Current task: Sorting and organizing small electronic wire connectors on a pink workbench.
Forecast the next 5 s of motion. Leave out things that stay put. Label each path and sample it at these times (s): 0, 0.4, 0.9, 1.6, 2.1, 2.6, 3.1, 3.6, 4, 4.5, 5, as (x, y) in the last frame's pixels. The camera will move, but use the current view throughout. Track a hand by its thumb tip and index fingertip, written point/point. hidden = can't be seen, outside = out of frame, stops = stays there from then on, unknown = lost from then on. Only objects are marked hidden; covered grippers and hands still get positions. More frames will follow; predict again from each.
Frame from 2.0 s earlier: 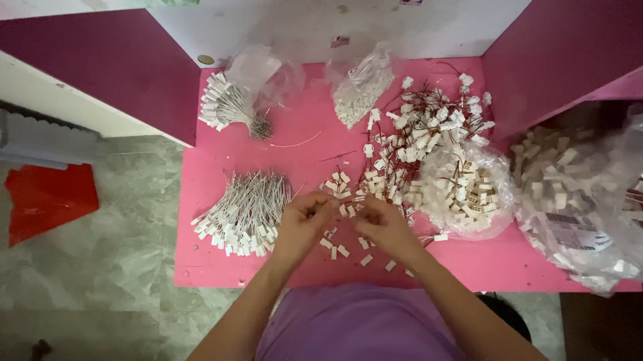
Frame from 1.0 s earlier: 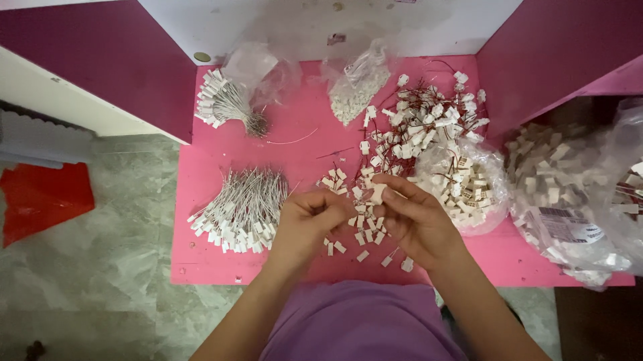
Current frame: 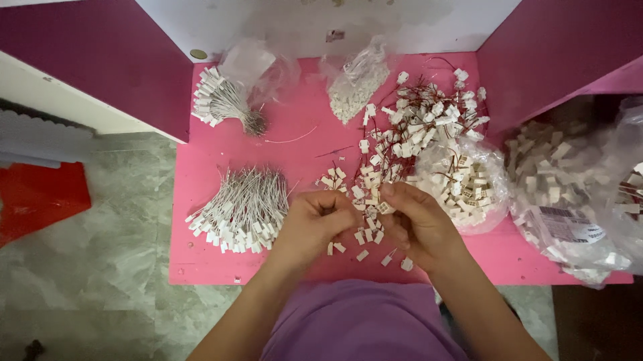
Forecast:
small cream connector housing: (386, 208) (377, 208) (369, 212) (404, 203) (388, 215) (381, 216) (375, 221) (370, 224) (374, 221) (374, 211) (371, 204)
left hand: (354, 217)/(357, 223) (357, 219)/(355, 229) (358, 217)/(357, 225) (334, 222)/(332, 218) (325, 215)/(317, 221) (318, 214)/(316, 210) (324, 214)/(324, 209) (354, 210)/(366, 203) (359, 208)/(365, 196) (357, 209)/(363, 199) (366, 213)/(368, 196)
right hand: (391, 189)/(391, 203) (381, 194)/(376, 203) (374, 197)/(366, 205) (405, 185)/(405, 203) (386, 200)/(386, 217) (381, 204)/(378, 216) (372, 209)/(371, 220) (367, 212)/(360, 218) (370, 208)/(362, 216) (377, 196)/(372, 198) (386, 198)/(379, 201)

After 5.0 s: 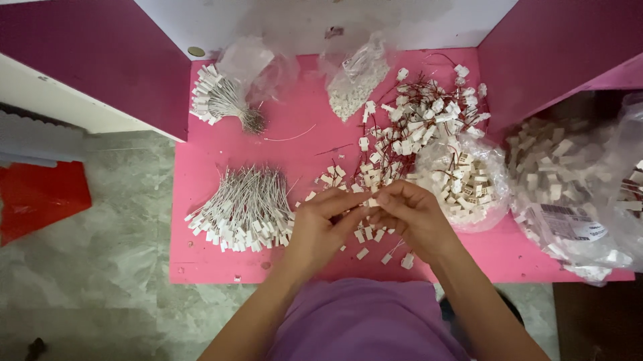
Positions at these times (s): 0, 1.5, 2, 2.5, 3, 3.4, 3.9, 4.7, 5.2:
pile of white wire connectors: (241, 209) (242, 208) (241, 208) (257, 211) (268, 207) (269, 207) (269, 215) (247, 205) (247, 205)
red-wired white plug: hidden (367, 270) (336, 266) (346, 276) (345, 265) (355, 261) (350, 274) (370, 285) (373, 278)
small cream connector housing: (372, 203) (356, 224) (328, 222) (331, 237) (345, 221) (353, 213) (342, 224) (337, 229) hidden
left hand: (366, 212)/(368, 195) (295, 207)/(292, 196) (303, 219)/(284, 192) (277, 207)/(268, 181) (266, 198)/(262, 192) (254, 177)/(256, 175) (254, 195)/(253, 177) (297, 197)/(315, 194) (285, 165)/(296, 161)
right hand: (386, 196)/(379, 199) (343, 205)/(342, 215) (315, 210)/(311, 213) (314, 226)/(308, 230) (332, 208)/(329, 211) (343, 199)/(335, 202) (326, 210)/(321, 215) (316, 212)/(308, 230) (322, 233)/(317, 237)

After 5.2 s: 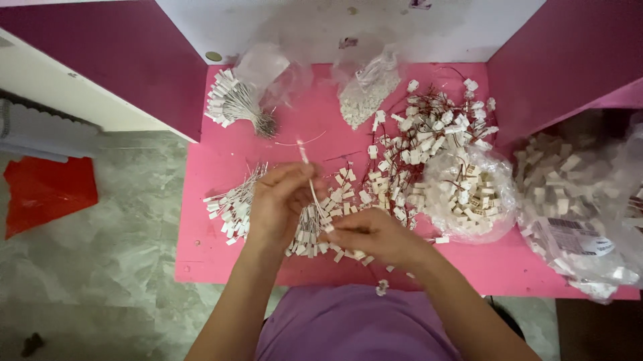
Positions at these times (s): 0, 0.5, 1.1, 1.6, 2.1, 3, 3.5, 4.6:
red-wired white plug: (382, 287) (361, 274) (332, 256) (352, 252) hidden hidden hidden hidden
small cream connector housing: hidden hidden (381, 207) (378, 212) (409, 210) (451, 207) (446, 214) (415, 223)
white-wired connector: (314, 196) (336, 239) (313, 257) (313, 265) (314, 274) (404, 219) (410, 224) (380, 255)
left hand: (300, 171)/(311, 167) (350, 216)/(357, 221) (346, 216)/(356, 225) (355, 225)/(358, 241) (360, 226)/(360, 240) (366, 251)/(369, 231) (364, 229)/(357, 223) (394, 211)/(402, 183)
right hand: (332, 239)/(327, 243) (374, 190)/(367, 190) (382, 185)/(373, 192) (378, 192)/(374, 202) (364, 198)/(359, 197) (451, 189)/(443, 203) (441, 198)/(434, 213) (405, 208)/(400, 203)

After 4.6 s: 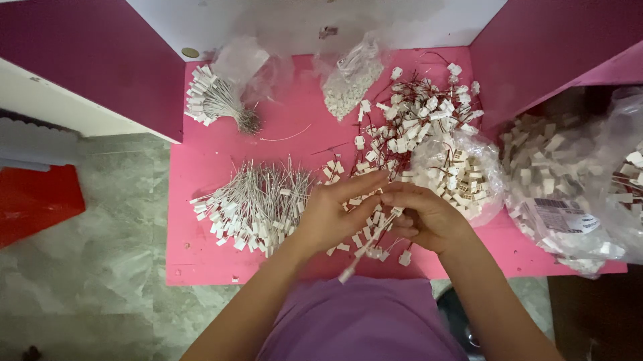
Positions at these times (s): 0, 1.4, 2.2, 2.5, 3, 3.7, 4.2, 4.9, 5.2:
small cream connector housing: (397, 211) (384, 195) (432, 229) (444, 235) (444, 235) (444, 235) (444, 235) hidden hidden
white-wired connector: (368, 246) hidden (404, 237) hidden hidden hidden hidden hidden hidden
small cream connector housing: hidden hidden hidden hidden hidden hidden (364, 253) (375, 202) (372, 202)
left hand: (377, 200)/(384, 171) (375, 202)/(380, 187) (361, 227)/(356, 221) (364, 238)/(360, 230) (370, 215)/(373, 219) (360, 199)/(367, 202) (344, 185)/(349, 188) (361, 206)/(363, 204) (358, 208)/(360, 205)
right hand: (390, 197)/(385, 191) (391, 190)/(390, 190) (434, 224)/(441, 224) (385, 225)/(394, 225) (373, 225)/(379, 213) (375, 216)/(368, 212) (365, 255)/(359, 244) (385, 204)/(378, 205) (383, 202)/(378, 210)

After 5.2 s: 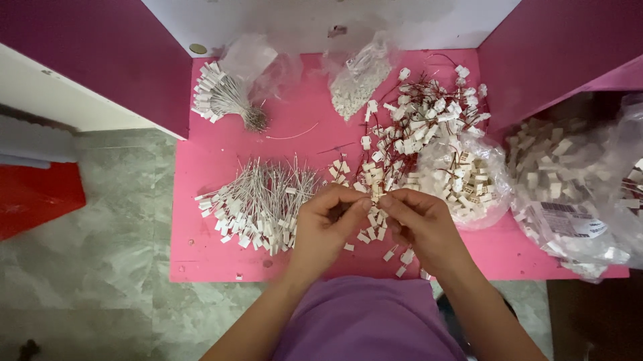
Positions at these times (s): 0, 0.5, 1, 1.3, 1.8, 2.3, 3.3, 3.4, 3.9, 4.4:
small cream connector housing: (377, 200) (374, 201) (383, 207) (385, 207) (390, 206) (390, 208) (383, 210) (382, 208) (402, 203) (418, 223)
left hand: (364, 205)/(366, 203) (364, 211)/(365, 208) (367, 220)/(367, 222) (364, 222)/(363, 222) (368, 222)/(368, 226) (367, 226)/(367, 228) (367, 220)/(368, 222) (366, 215)/(363, 221) (362, 203)/(363, 197) (357, 225)/(350, 224)
right hand: (388, 200)/(383, 209) (383, 204)/(376, 208) (397, 194)/(385, 195) (404, 191)/(386, 195) (404, 191)/(390, 193) (405, 192)/(389, 194) (391, 198)/(379, 201) (390, 197)/(378, 199) (408, 193)/(399, 198) (422, 210)/(415, 219)

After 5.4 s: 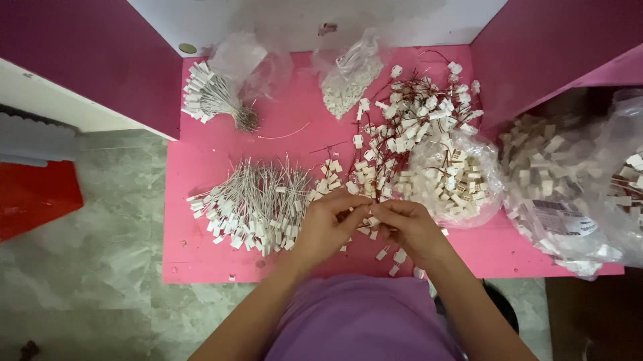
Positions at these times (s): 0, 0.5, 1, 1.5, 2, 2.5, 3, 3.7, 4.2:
red-wired white plug: hidden hidden hidden hidden hidden hidden (334, 281) (341, 258) (337, 248)
small cream connector housing: (373, 220) (375, 214) (376, 207) (373, 214) (389, 208) (331, 229) (341, 258) (380, 207) (374, 204)
white-wired connector: hidden hidden hidden hidden hidden (335, 172) (325, 194) (335, 234) (356, 214)
left hand: (365, 211)/(369, 200) (364, 213)/(370, 201) (363, 214)/(369, 200) (363, 221)/(368, 209) (287, 193)/(287, 187) (325, 197)/(331, 198) (318, 160)/(321, 159) (356, 204)/(362, 204) (347, 225)/(351, 225)
right hand: (377, 207)/(371, 214) (382, 204)/(375, 208) (388, 199)/(383, 201) (379, 203)/(379, 211) (397, 197)/(390, 199) (332, 217)/(327, 220) (333, 241)/(338, 248) (378, 186)/(372, 190) (387, 189)/(376, 186)

